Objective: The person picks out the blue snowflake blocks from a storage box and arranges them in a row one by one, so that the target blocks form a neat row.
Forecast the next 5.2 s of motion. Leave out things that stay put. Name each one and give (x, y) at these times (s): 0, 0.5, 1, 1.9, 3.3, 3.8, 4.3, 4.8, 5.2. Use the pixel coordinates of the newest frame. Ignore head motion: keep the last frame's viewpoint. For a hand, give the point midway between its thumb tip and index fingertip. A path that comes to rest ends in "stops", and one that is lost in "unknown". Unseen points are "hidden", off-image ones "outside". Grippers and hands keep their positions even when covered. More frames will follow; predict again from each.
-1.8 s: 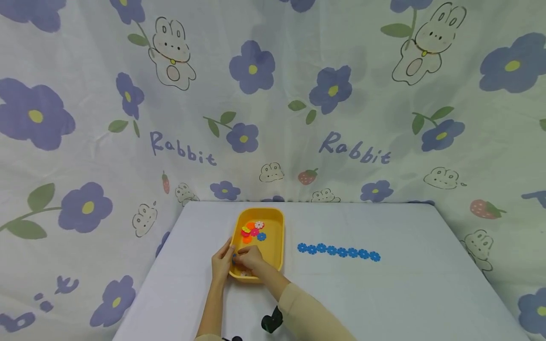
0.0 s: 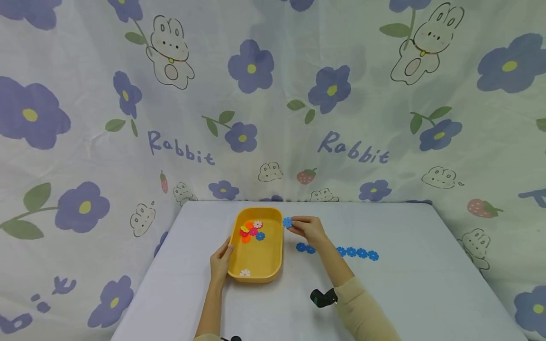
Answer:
blue snowflake block: (288, 223) (333, 228) (371, 240) (388, 255) stops
right hand: (287, 222) (335, 228) (373, 240) (393, 259) (388, 253) (339, 231) (286, 225) (260, 223) (258, 230)

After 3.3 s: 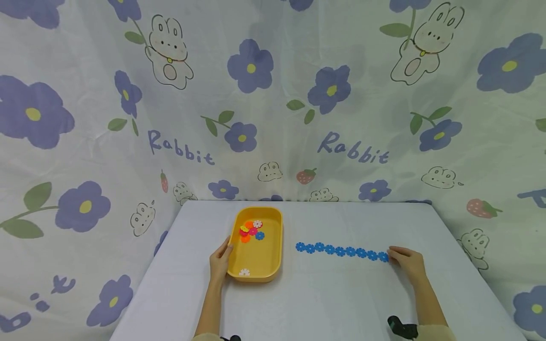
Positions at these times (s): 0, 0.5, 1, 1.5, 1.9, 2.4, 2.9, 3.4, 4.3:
blue snowflake block: (259, 236) (259, 236) (259, 236) (259, 236) (259, 236) (240, 251) (244, 264) (235, 270) hidden
right hand: (387, 253) (338, 231) (285, 225) (260, 223) (257, 229) (237, 247) (232, 252) (229, 265) (225, 274)

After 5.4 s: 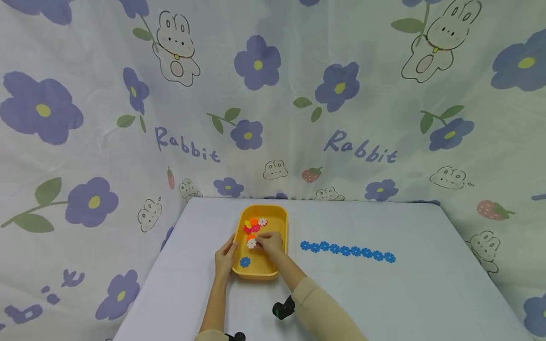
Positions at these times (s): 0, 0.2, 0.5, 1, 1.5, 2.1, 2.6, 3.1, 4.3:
blue snowflake block: (245, 262) (245, 262) (245, 262) (237, 263) (237, 260) (261, 229) (329, 228) (397, 250) (401, 259)
right hand: (251, 240) (253, 247) (242, 265) (231, 270) (232, 259) (260, 228) (330, 228) (399, 252) (407, 260)

